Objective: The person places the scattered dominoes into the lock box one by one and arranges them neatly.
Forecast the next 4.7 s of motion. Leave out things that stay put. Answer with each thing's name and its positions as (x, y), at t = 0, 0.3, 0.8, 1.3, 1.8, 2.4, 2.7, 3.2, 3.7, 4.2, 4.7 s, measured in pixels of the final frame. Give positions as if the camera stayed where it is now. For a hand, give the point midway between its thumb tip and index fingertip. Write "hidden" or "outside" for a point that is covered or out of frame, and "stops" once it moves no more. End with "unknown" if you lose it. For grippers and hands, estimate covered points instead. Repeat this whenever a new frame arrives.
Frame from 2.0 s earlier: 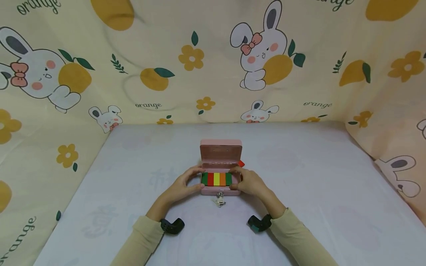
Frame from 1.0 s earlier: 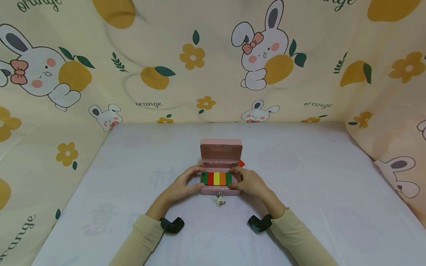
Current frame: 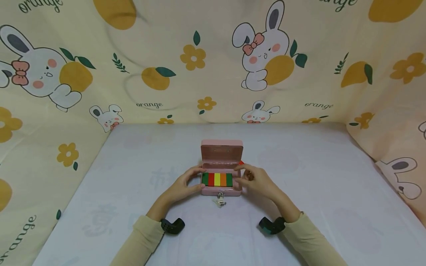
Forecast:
right hand: (240, 177) (243, 174) (249, 170) (250, 164) (248, 162) (244, 161) (243, 162) (243, 162) (245, 163) stops

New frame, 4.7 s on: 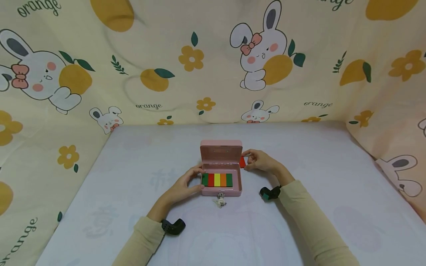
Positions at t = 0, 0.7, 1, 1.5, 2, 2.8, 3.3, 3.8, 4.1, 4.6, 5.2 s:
red domino: (242, 162) (243, 162) (244, 162) (245, 163) (246, 164) (247, 165) (248, 165) (249, 169) (249, 170) (249, 172) (247, 173)
right hand: (247, 162) (248, 162) (249, 163) (250, 164) (251, 165) (253, 166) (254, 167) (254, 170) (254, 171) stops

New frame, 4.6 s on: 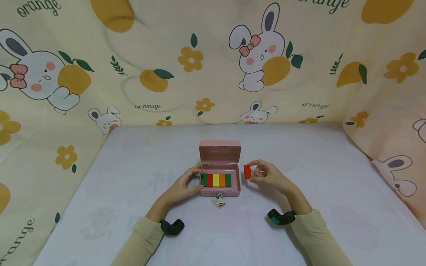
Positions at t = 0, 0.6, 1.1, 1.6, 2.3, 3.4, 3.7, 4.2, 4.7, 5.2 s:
red domino: (248, 172) (246, 173) (245, 174) (244, 174) (241, 175) (238, 177) stops
right hand: (253, 173) (251, 175) (249, 175) (249, 175) (246, 177) (243, 178) stops

